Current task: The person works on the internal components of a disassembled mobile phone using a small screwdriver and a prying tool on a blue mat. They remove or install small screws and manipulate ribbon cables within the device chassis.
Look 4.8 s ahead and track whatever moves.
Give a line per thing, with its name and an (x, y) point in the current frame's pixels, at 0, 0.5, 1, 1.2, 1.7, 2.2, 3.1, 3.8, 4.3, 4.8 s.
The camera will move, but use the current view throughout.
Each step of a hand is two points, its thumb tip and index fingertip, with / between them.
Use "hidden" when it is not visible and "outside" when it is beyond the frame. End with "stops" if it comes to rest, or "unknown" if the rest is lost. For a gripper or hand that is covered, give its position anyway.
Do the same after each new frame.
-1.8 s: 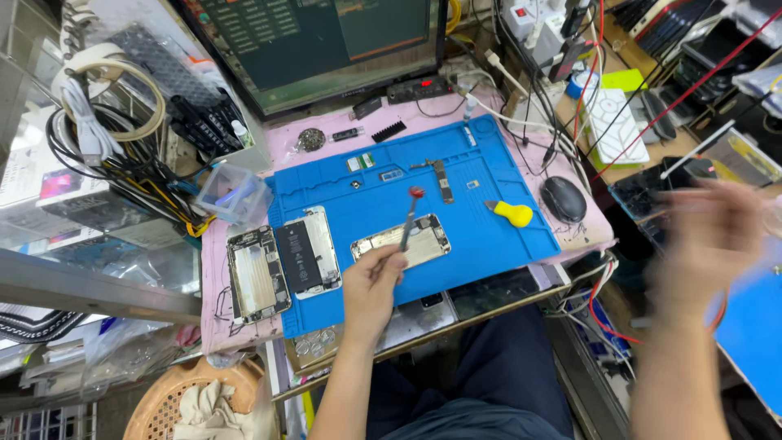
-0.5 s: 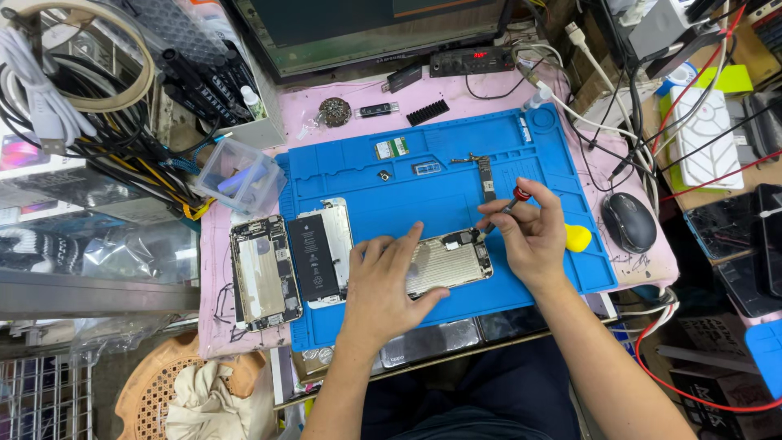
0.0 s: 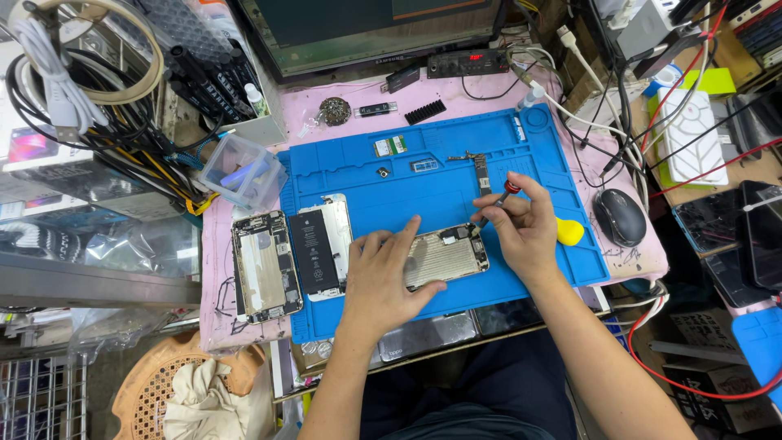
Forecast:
small screwdriver with red cap: (496, 204) (462, 214) (474, 214) stops
right hand: (487, 211)/(509, 178) (464, 225)/(458, 199) (467, 229)/(490, 214) (468, 224)/(488, 214) (471, 221)/(489, 210) (472, 224)/(488, 213) (474, 224)/(487, 212) (474, 228)/(481, 218) (482, 227)/(458, 206) (474, 228)/(461, 208)

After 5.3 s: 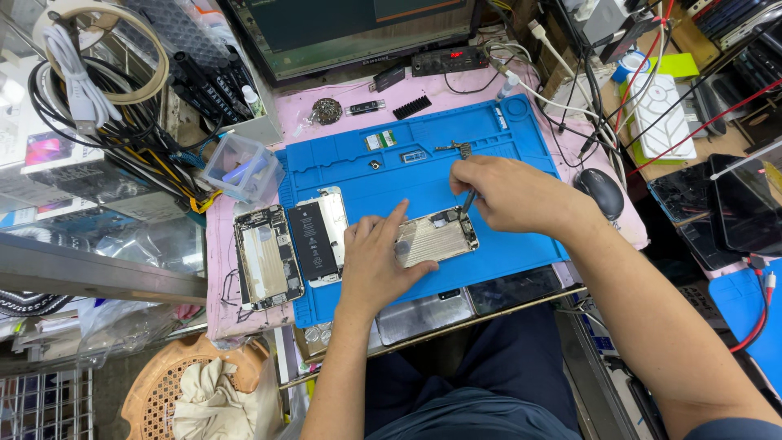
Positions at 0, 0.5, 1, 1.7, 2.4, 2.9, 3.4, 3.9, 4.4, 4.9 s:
small screwdriver with red cap: (470, 197) (484, 189) (498, 203) (502, 202) (511, 220) (513, 220) (521, 208) (526, 208) (514, 206) (492, 201)
left hand: (437, 273)/(403, 203) (437, 270)/(404, 204) (426, 246)/(416, 209) (439, 189)/(442, 186) (447, 217)/(442, 217) (445, 222)/(434, 203) (460, 275)/(437, 216) (461, 277)/(440, 220) (456, 277)/(432, 222) (455, 278)/(429, 223)
right hand: (474, 205)/(462, 192) (481, 199)/(486, 188) (495, 206)/(500, 201) (500, 206)/(502, 200) (505, 225)/(507, 203) (506, 223)/(511, 206) (526, 206)/(537, 187) (531, 207)/(558, 180) (518, 205)/(540, 178) (492, 201)/(495, 172)

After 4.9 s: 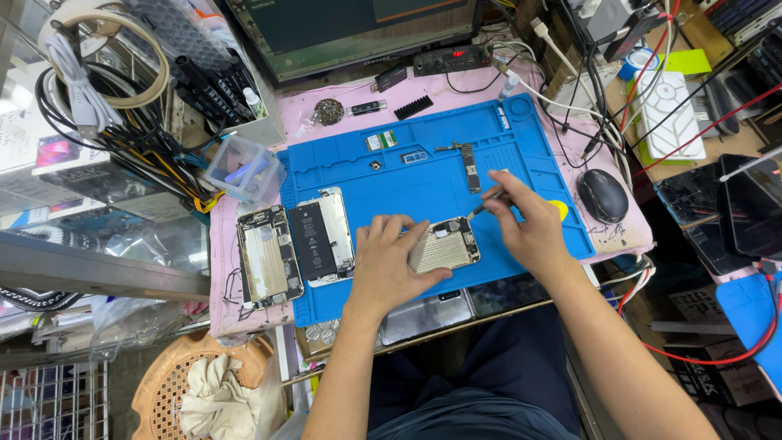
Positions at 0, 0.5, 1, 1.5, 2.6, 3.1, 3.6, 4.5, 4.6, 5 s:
small screwdriver with red cap: (486, 203) (466, 199) (465, 197) (465, 196) (490, 198) (494, 209) (497, 206) (498, 226) stops
left hand: (450, 280)/(425, 225) (449, 278)/(424, 225) (448, 278)/(423, 225) (446, 279)/(422, 226) (447, 278)/(422, 226) (449, 217)/(445, 209) (427, 194)/(428, 193) (439, 228)/(436, 230) stops
right hand: (487, 203)/(489, 173) (458, 196)/(467, 187) (460, 204)/(462, 191) (466, 207)/(449, 188) (493, 206)/(491, 192) (499, 215)/(501, 202) (502, 209)/(504, 198) (492, 230)/(491, 213) stops

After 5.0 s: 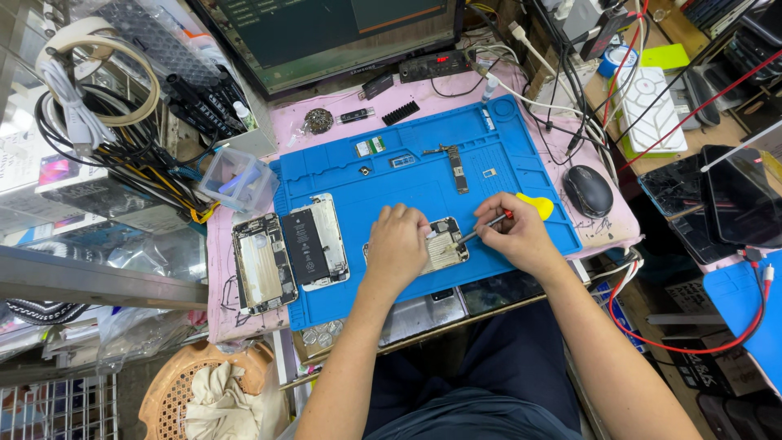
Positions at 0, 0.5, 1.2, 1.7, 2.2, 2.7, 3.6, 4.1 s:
small screwdriver with red cap: (485, 227) (492, 207) (504, 202) (504, 204) (498, 206) (490, 213) (494, 208) (495, 208)
left hand: (425, 229)/(423, 230) (438, 277)/(413, 228) (439, 276)/(413, 227) (439, 277)/(413, 226) (439, 277)/(412, 224) (438, 275)/(427, 234) (438, 247)/(431, 237) (441, 254)/(435, 247)
right hand: (479, 230)/(478, 215) (500, 211)/(524, 187) (514, 201)/(535, 182) (513, 202)/(530, 182) (507, 204)/(521, 185) (496, 209)/(504, 194) (499, 206)/(514, 183) (499, 206)/(514, 182)

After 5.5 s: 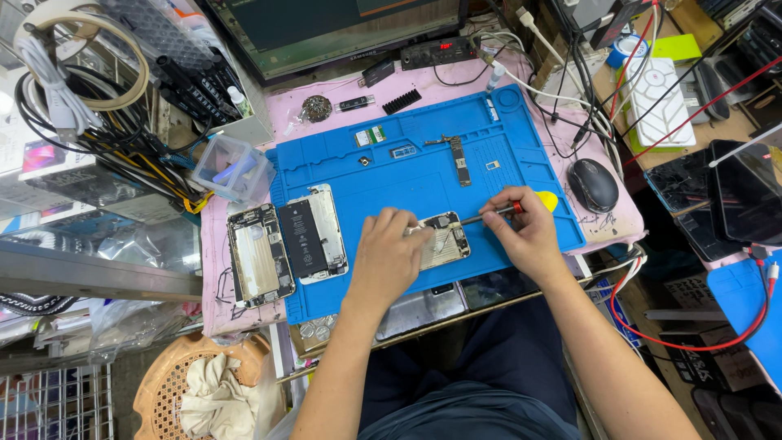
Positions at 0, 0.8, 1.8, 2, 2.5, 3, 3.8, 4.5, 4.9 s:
small screwdriver with red cap: (485, 216) (507, 202) (517, 197) (515, 199) (496, 205) (495, 204) (456, 197) (460, 196) (463, 195)
left hand: (421, 242)/(429, 232) (445, 274)/(430, 236) stops
right hand: (487, 217)/(496, 201) (514, 200)/(538, 173) (523, 196)/(551, 172) (521, 196)/(547, 173) (498, 205)/(515, 181) (498, 205)/(514, 178) (452, 197)/(456, 188) (464, 201)/(462, 191) (467, 202)/(464, 191)

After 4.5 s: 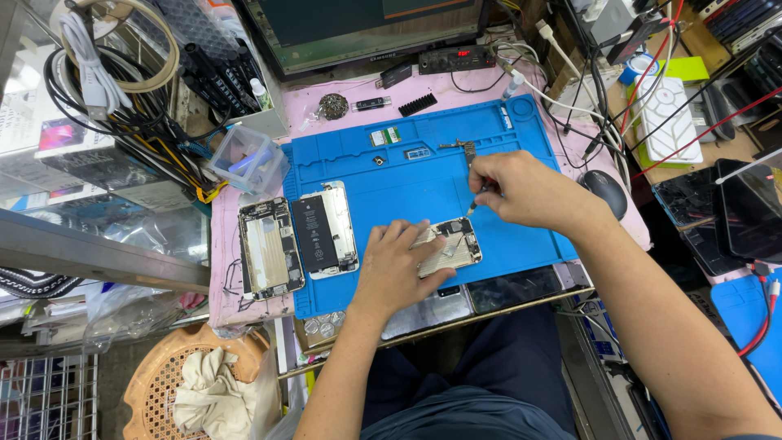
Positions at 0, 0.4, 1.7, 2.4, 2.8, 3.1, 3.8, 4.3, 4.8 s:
right hand: (482, 201)/(481, 191) (485, 202)/(483, 191) (466, 193)/(472, 181) (478, 198)/(476, 186) (479, 206)/(472, 187) (484, 204)/(480, 190) (487, 211)/(481, 196) (479, 210)/(456, 180) (490, 222)/(465, 190)

